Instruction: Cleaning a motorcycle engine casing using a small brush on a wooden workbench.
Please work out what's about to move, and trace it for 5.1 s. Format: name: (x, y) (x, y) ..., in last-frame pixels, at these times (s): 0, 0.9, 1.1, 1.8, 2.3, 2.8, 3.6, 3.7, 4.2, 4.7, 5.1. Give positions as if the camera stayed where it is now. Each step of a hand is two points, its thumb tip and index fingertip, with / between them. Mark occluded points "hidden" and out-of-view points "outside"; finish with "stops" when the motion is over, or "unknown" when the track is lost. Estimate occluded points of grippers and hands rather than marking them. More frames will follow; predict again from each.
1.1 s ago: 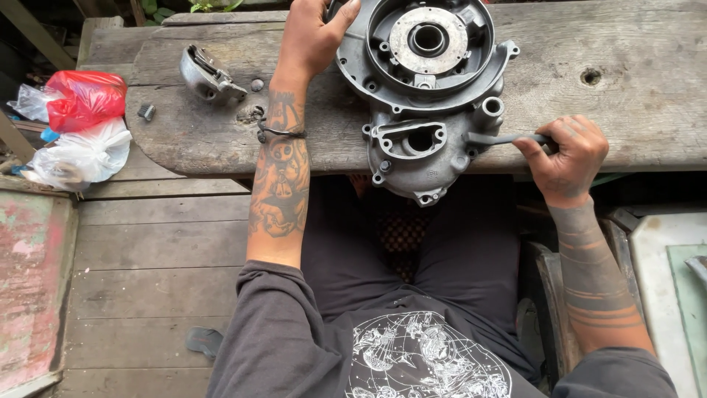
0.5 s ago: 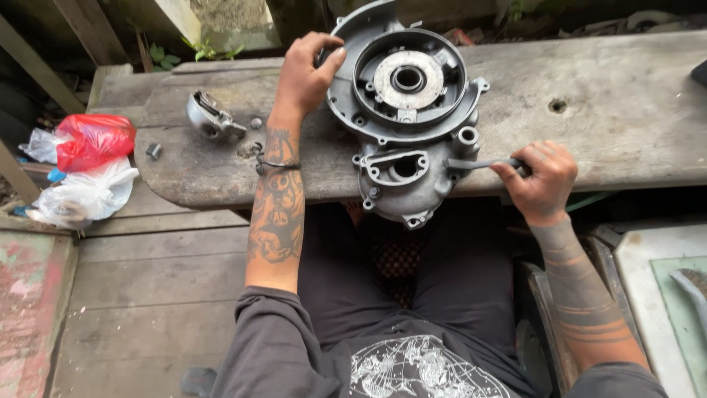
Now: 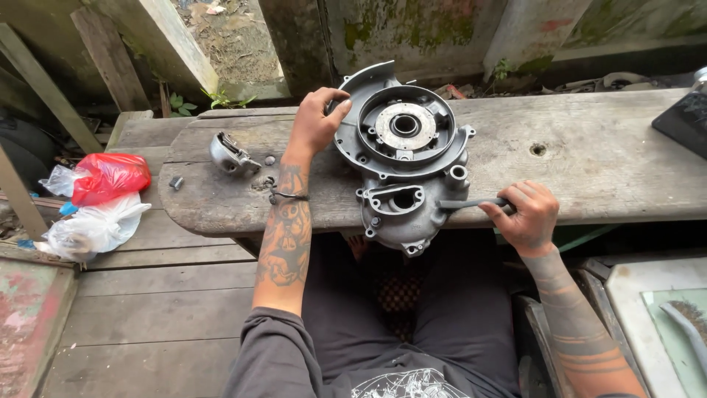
small dark cleaning brush: (476, 202) (482, 193) (476, 202) (492, 191) (488, 193) (484, 197) (484, 197) (495, 192) (494, 193) (493, 194) (485, 199)
right hand: (481, 202)/(502, 201) (486, 199)/(506, 199) (482, 205)/(504, 202) (497, 198)/(515, 193) (496, 200)/(515, 194) (494, 202)/(513, 194) (494, 202)/(514, 194) (498, 200)/(517, 194) (497, 201)/(517, 195) (497, 201)/(518, 195) (491, 205)/(513, 197)

